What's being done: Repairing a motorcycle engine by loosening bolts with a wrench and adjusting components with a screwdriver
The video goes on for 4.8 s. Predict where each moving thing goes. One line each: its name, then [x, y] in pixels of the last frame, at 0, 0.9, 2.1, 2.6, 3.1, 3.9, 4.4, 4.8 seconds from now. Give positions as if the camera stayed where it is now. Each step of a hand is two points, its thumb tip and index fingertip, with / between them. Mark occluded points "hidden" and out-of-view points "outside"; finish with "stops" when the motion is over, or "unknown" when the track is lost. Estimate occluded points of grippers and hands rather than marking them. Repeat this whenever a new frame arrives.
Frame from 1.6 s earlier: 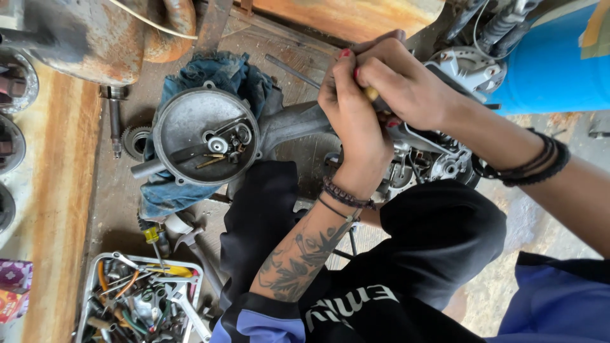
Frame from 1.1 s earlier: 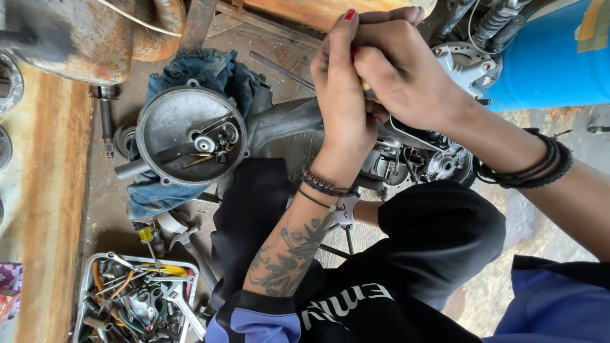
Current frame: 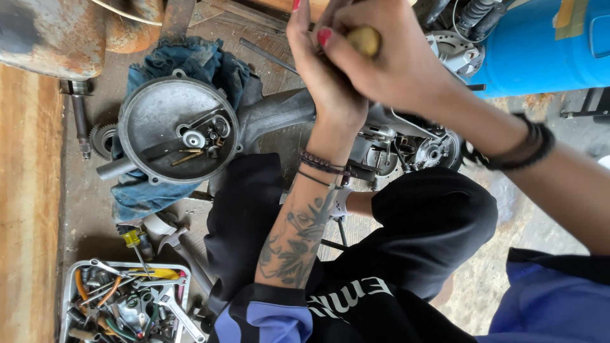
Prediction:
yellow and gray handled screwdriver: [363, 45] [472, 40] [562, 68] [474, 67] [480, 28] [461, 17] [412, 36] [398, 37]
left hand: [302, 3]/outside [498, 42]/outside [480, 99]/[486, 86] [458, 97]/[460, 79] [448, 81]/[443, 34] [362, 58]/[366, 24] [366, 15]/outside [363, 20]/outside
right hand: [321, 34]/[332, 58] [422, 57]/[424, 45] outside/[609, 21] [599, 80]/[581, 29] [507, 39]/outside outside [417, 24]/[381, 38] [389, 27]/[376, 42]

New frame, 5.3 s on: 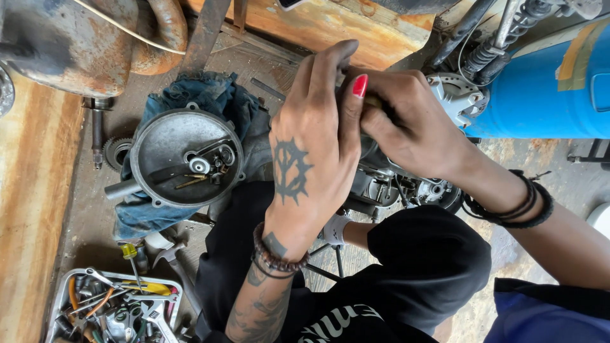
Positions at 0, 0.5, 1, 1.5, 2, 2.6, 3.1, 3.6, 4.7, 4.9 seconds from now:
yellow and gray handled screwdriver: [373, 103] [339, 117] [342, 133] [359, 144] [394, 114] [421, 120] [416, 120] [379, 122] [350, 112] [347, 115]
left hand: [357, 76]/[352, 47] [322, 67]/[372, 55] [311, 79]/[349, 83] [322, 93]/[351, 111] [341, 68]/[388, 38] [382, 68]/[415, 82] [378, 83]/[389, 60] [348, 66]/[390, 76] [318, 85]/[348, 80] [312, 95]/[335, 88]
right hand: [352, 104]/[364, 122] [324, 79]/[321, 121] [318, 92]/[347, 135] [346, 127]/[335, 112] [369, 111]/[363, 113] [388, 106]/[399, 118] [381, 108]/[391, 120] [348, 132]/[351, 123] [329, 111]/[337, 135] [327, 119]/[338, 143]

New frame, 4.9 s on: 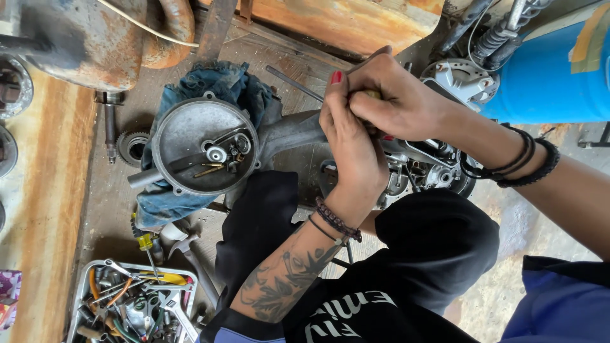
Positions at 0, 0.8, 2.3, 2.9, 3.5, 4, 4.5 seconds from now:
yellow and gray handled screwdriver: [370, 99] [368, 142] [456, 76] [453, 72] [434, 83] [435, 75] [446, 81]
left hand: [336, 80]/[356, 73] [330, 101]/[334, 94] [456, 111]/[414, 67] [449, 113]/[412, 79] [445, 114]/[397, 75] [441, 115]/[406, 82] [433, 126]/[405, 80]
right hand: [350, 103]/[362, 127] [348, 129]/[370, 143] [442, 58]/[435, 80] [440, 59]/[444, 89] [421, 77]/[420, 89] [421, 67]/[426, 83] [435, 64]/[423, 105]

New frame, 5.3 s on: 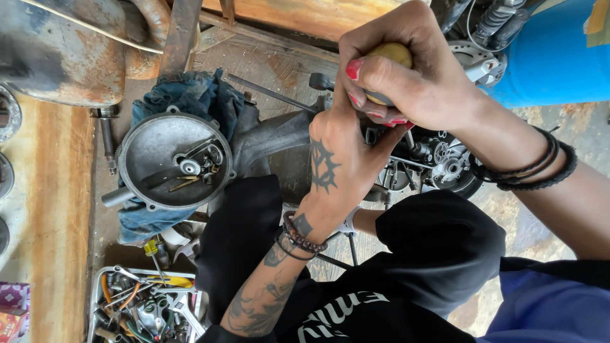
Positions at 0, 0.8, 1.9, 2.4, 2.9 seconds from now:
yellow and gray handled screwdriver: [388, 74] [367, 147] [355, 91] [354, 171] [354, 188]
left hand: [408, 120]/[363, 81] [364, 193]/[386, 54] [366, 97]/[366, 29] [365, 116]/[386, 103] [367, 140]/[395, 137]
right hand: [359, 76]/[367, 102] [339, 139]/[350, 154] [338, 104]/[336, 125] [337, 161]/[345, 170] [335, 170]/[347, 173]

